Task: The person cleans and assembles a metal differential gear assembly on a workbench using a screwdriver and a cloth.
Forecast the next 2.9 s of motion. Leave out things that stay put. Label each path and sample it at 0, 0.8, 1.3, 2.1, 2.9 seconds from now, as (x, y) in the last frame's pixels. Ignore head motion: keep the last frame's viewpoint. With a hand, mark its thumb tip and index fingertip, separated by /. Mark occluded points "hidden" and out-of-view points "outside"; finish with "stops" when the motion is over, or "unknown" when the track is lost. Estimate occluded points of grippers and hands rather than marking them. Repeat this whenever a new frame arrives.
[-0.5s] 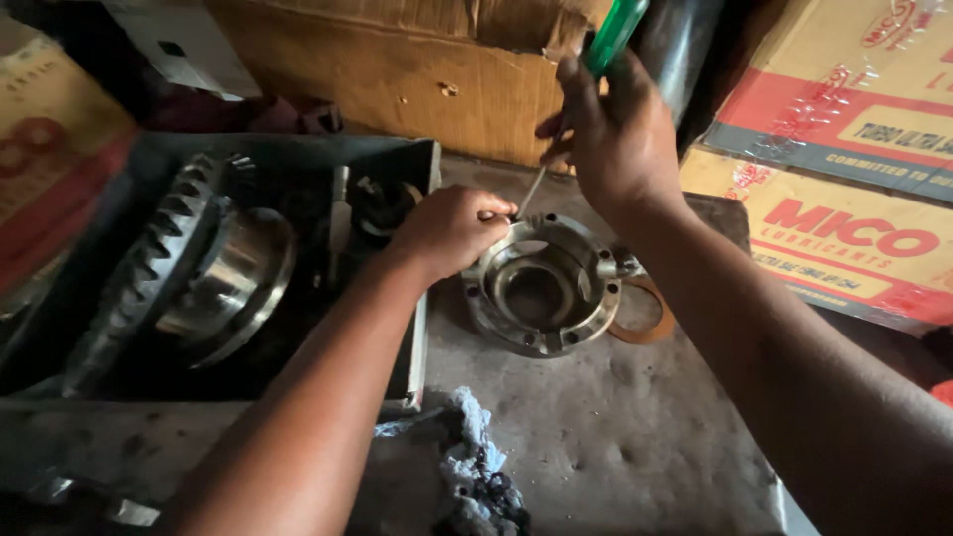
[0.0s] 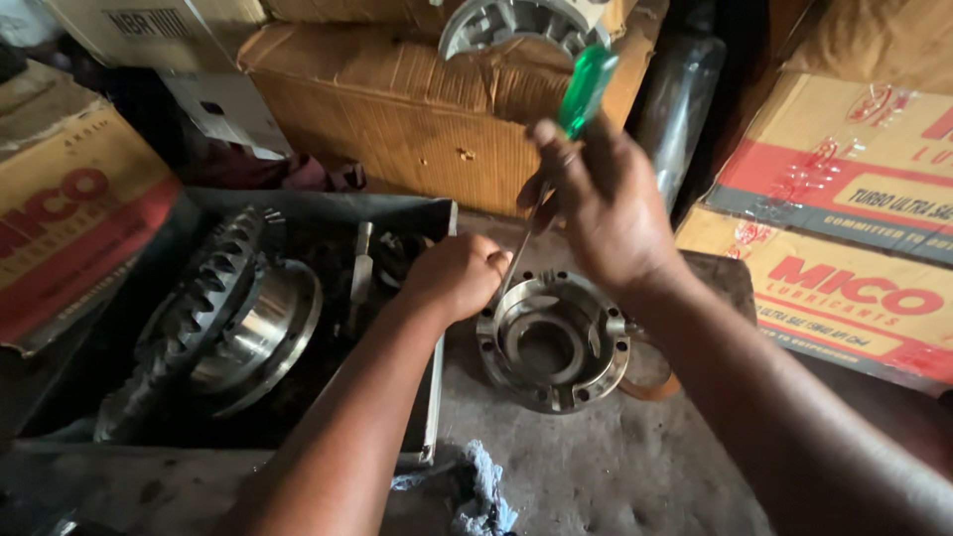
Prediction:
green-handled screwdriver: (560, 149) (513, 190) (548, 192) (565, 182) (574, 181)
round steel differential housing: (552, 341) (549, 340) (553, 338) (565, 358) (564, 361)
left hand: (508, 256)/(495, 273) (511, 251)/(511, 244) (500, 221)/(524, 233) (546, 311)/(543, 284) (558, 298)/(559, 284)
right hand: (541, 135)/(537, 133) (495, 180)/(498, 184) (527, 185)/(536, 189) (539, 169)/(556, 173) (548, 153)/(569, 162)

